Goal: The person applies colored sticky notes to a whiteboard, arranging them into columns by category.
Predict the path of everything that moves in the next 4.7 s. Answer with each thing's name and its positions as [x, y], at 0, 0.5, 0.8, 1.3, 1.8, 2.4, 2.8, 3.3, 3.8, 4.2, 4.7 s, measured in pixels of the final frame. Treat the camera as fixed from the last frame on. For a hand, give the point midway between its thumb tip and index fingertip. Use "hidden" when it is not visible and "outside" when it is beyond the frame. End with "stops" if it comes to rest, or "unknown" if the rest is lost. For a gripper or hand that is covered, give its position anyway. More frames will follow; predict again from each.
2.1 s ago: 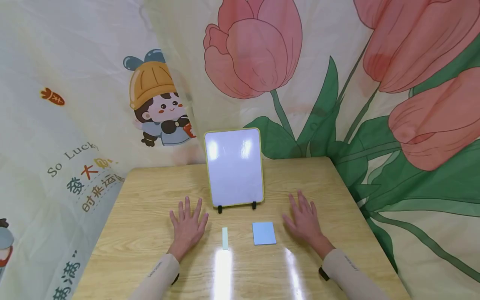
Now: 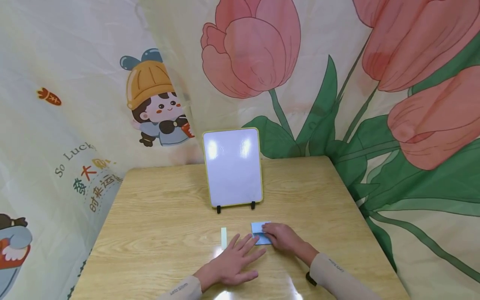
blue square sticky note: [260, 231] [260, 227] [260, 226] [261, 223] [261, 220] [262, 217] [263, 214] [267, 209] [270, 204] [258, 190] [237, 171]
right hand: [262, 234] [262, 229] [263, 226] [262, 222] [263, 216] [264, 212] [266, 209] [272, 204] [275, 202] [262, 189] [243, 170]

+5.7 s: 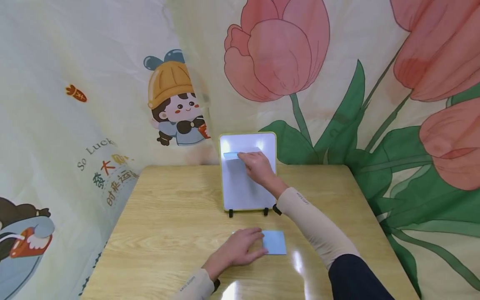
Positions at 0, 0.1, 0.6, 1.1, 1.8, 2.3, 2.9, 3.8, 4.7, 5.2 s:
left hand: [263, 244] [252, 224] [209, 155] [220, 145] [221, 143] [220, 143] [221, 144] [221, 144] [220, 144] [218, 151]
right hand: [239, 158] [239, 159] [237, 161] [236, 162] [234, 164] [224, 163] [235, 165] [228, 169] [240, 166] [248, 174]

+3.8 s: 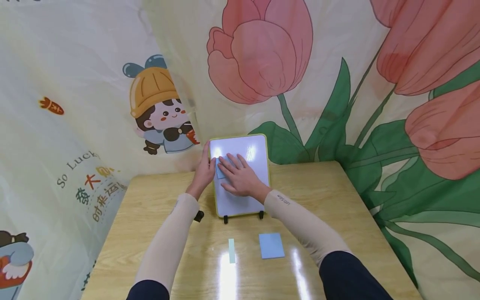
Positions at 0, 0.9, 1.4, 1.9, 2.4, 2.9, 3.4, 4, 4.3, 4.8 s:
left hand: [210, 149] [210, 149] [208, 156] [203, 185] [198, 208] [200, 217] [199, 216] [205, 222] [217, 227] [243, 243]
right hand: [219, 174] [232, 171] [240, 178] [269, 184] [289, 195] unknown

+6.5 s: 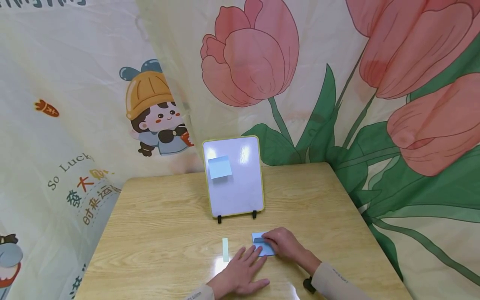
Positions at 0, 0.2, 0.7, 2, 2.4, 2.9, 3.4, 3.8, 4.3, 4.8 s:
blue square sticky note: [260, 239] [261, 238] [262, 236] [263, 235] [263, 233] [263, 232] [264, 230] stops
right hand: [263, 240] [264, 240] [266, 235] [266, 233] [266, 232] [266, 229] [267, 227] [267, 226] stops

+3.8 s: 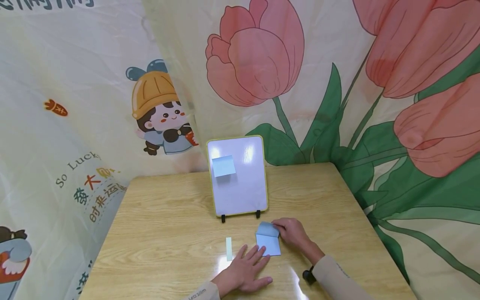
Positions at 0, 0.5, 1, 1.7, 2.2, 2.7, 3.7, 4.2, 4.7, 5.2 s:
blue square sticky note: [268, 229] [268, 228] [269, 227] [270, 225] [272, 225] [274, 223] [279, 216] [272, 206] [256, 192] [240, 184]
right hand: [271, 226] [272, 225] [273, 224] [276, 223] [278, 223] [279, 221] [284, 214] [277, 204] [263, 192] [247, 186]

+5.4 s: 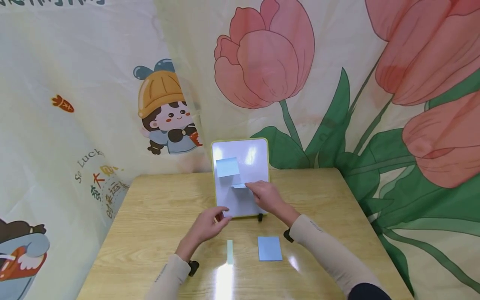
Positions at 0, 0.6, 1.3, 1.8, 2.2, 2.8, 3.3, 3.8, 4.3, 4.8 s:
blue square sticky note: [239, 186] [229, 185] [227, 189] [227, 192] [227, 194] [224, 197] [223, 198] [224, 197] stops
left hand: [229, 216] [209, 177] stops
right hand: [246, 187] [237, 187] [231, 193] [230, 197] [228, 199] [219, 203] [220, 203] [224, 201] [230, 201] [234, 202]

